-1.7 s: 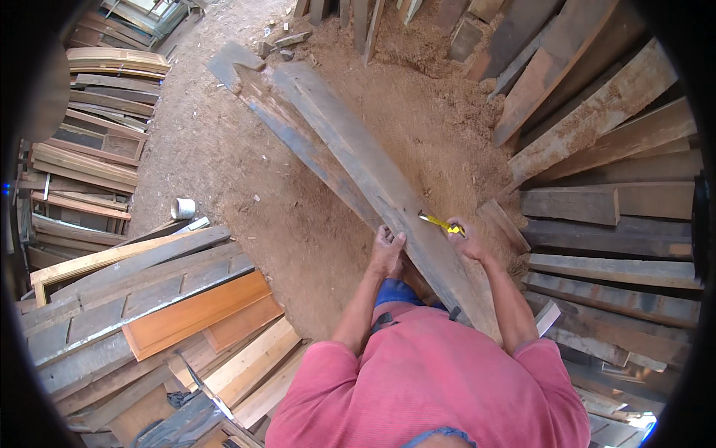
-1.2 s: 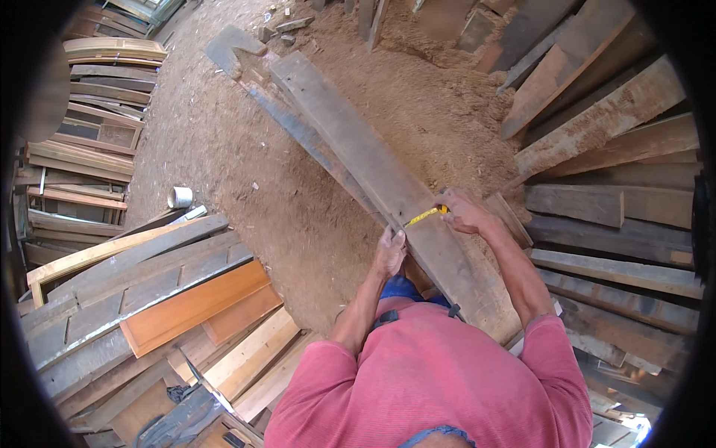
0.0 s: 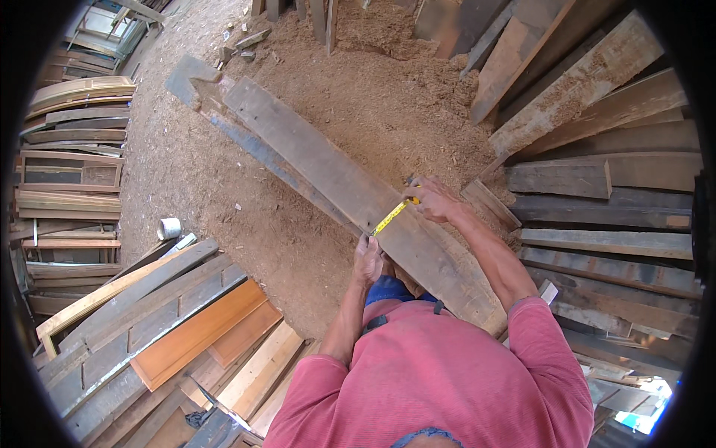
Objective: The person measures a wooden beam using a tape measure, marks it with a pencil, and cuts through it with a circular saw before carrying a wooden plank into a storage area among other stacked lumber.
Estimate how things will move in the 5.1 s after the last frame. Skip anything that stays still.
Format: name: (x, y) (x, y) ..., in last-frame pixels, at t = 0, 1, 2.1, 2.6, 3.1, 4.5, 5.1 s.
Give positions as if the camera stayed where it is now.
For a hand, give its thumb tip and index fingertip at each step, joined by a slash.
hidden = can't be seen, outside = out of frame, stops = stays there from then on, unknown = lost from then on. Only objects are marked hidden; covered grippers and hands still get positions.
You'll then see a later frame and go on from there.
yellow tape measure: (413, 200) (526, 331) (467, 336) (447, 276) (399, 221) (487, 325) (466, 324)
long weathered grey-brown plank: (364, 199) (349, 204) (372, 198) stops
left hand: (373, 238)/(376, 225) (379, 240)/(363, 225) (287, 128)/(291, 130) (386, 237)/(371, 205) (389, 241)/(376, 207) (367, 233)/(356, 198) (381, 252)/(415, 221)
right hand: (417, 207)/(406, 197) (523, 327)/(527, 322) (460, 334)/(461, 323) (439, 273)/(446, 265) (391, 220)/(399, 215) (478, 323)/(484, 312) (458, 321)/(457, 312)

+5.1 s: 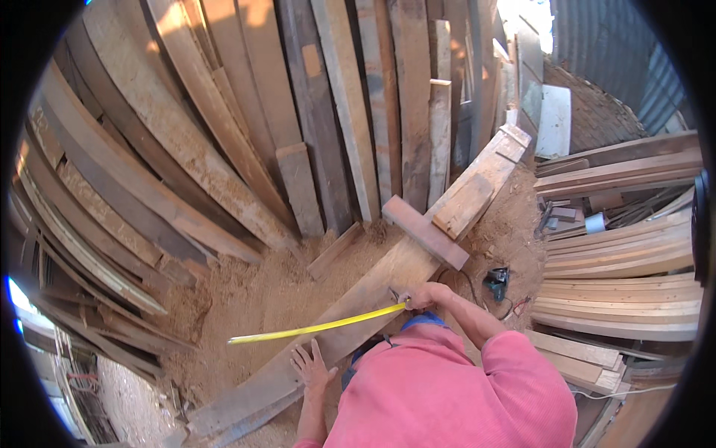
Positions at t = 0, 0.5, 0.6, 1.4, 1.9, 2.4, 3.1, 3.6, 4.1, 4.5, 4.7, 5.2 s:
yellow tape measure: (406, 302) (446, 249) (455, 236) (490, 179) (490, 179) (490, 179) (490, 179) (490, 179) hidden hidden hidden hidden
short thick brown wood block: (462, 206) (462, 206) (462, 206) (462, 206) (465, 201) (469, 197) (347, 248) (318, 321) (306, 416) outside outside outside
left hand: (335, 371)/(309, 342) (331, 371)/(314, 331) (338, 369)/(322, 329) (416, 285)/(386, 258) (453, 233)/(447, 201) (448, 216)/(469, 214) (357, 292)/(353, 269) (318, 343)/(300, 330) (335, 410)/(304, 424) outside outside outside
right hand: (408, 308)/(402, 307) (438, 273)/(435, 264) (448, 251)/(450, 244) (487, 182)/(492, 183) (496, 229)/(495, 233) (483, 188)/(463, 192) (381, 245)/(364, 241) (378, 316)/(340, 296) (339, 341)/(322, 334) (326, 360)/(314, 349) (311, 368)/(310, 360) (243, 447)/(236, 438)

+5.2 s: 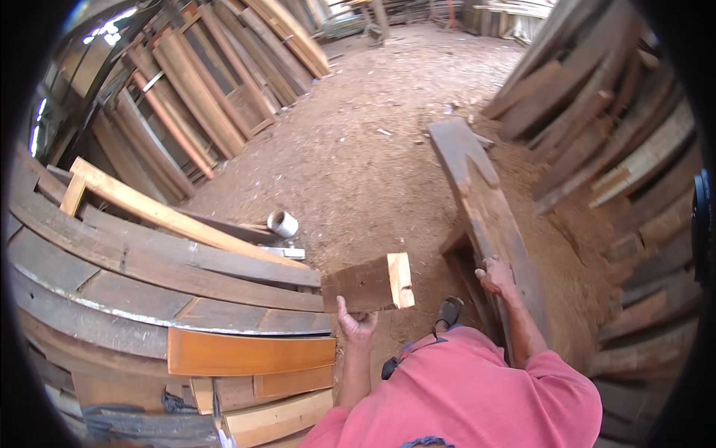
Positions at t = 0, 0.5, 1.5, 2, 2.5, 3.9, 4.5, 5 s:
short thick brown wood block: (367, 284) (347, 257) (334, 166) (357, 134) (381, 89) (431, 71) (426, 39) (444, 31)
left hand: (338, 297)/(350, 288) (315, 269)/(327, 258) (311, 160)/(325, 160) (337, 120)/(348, 125) (363, 73)/(366, 75) (412, 47)/(416, 48) (404, 24)/(408, 25) (424, 23)/(429, 27)
right hand: (480, 274)/(487, 266) (470, 208)/(479, 196) (445, 146)/(462, 140) (385, 108)/(391, 113) (395, 90)/(397, 94) (445, 68)/(452, 72) (443, 31)/(445, 35) (458, 15)/(460, 18)

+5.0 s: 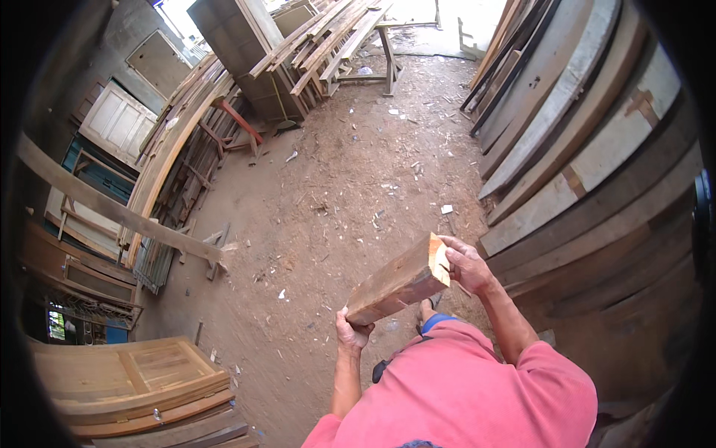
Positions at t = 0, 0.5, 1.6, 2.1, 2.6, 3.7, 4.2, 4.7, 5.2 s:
short thick brown wood block: (397, 282) (363, 174) (374, 65) (415, 68) (429, 167) (464, 430) outside outside outside
left hand: (344, 305)/(357, 299) (311, 189)/(325, 182) (361, 59)/(363, 64) (394, 62)/(406, 73) (432, 122)/(434, 139) (478, 415)/(442, 421) outside outside outside
right hand: (447, 247)/(435, 237) (415, 176)/(419, 159) (405, 69)/(406, 74) (414, 74)/(412, 77) (421, 170)/(425, 171) (360, 405)/(363, 403) (342, 403)/(343, 403) outside outside

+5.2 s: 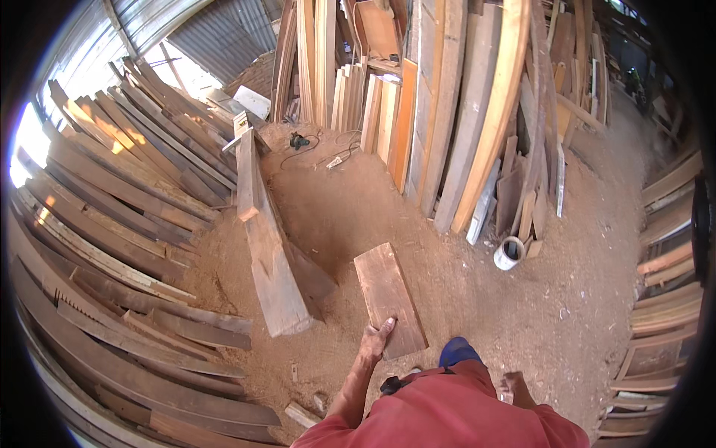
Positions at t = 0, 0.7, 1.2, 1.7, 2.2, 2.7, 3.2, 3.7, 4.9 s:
short thick brown wood block: (389, 300) (348, 210) (325, 169) (329, 129) (345, 113) (347, 105) (350, 98) (368, 97) (347, 83)
left hand: (392, 319)/(392, 315) (337, 216)/(354, 210) (316, 171)/(330, 166) (342, 133)/(344, 140) (322, 164)/(320, 171) (298, 141)/(297, 147) (305, 148)/(305, 153) (312, 120)/(311, 125) (341, 82)/(347, 87)
right hand: (504, 375)/(502, 377) (419, 179)/(419, 179) (343, 157)/(345, 157) (336, 121)/(346, 121) (344, 113)/(352, 108) (347, 104)/(356, 101) (351, 96)/(360, 94) (372, 96)/(382, 93) (357, 82)/(358, 85)

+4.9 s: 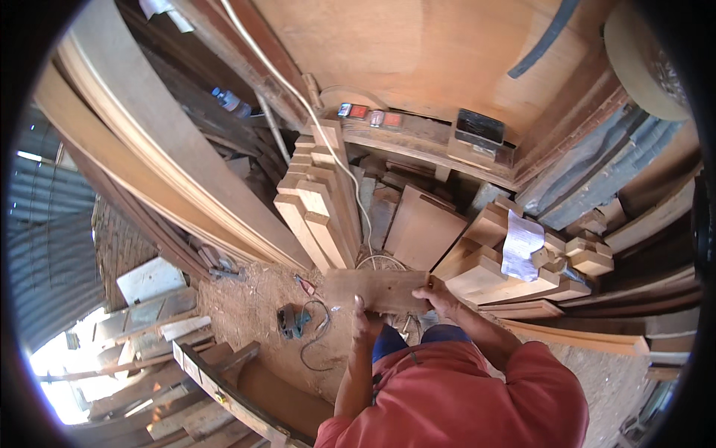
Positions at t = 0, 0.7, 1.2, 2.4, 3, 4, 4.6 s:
short thick brown wood block: (376, 291) (382, 288) (380, 301) (386, 200) hidden (393, 183) (400, 214)
left hand: (359, 298)/(371, 287) (374, 286)/(376, 284) (372, 296)/(379, 297) (385, 179)/(390, 197) (388, 163)/(389, 172) (383, 159)/(387, 161) (393, 221)/(395, 215)
right hand: (416, 289)/(416, 287) (496, 203)/(511, 183) (440, 207)/(449, 186) (498, 202)/(516, 177) (499, 200)/(513, 173) stops

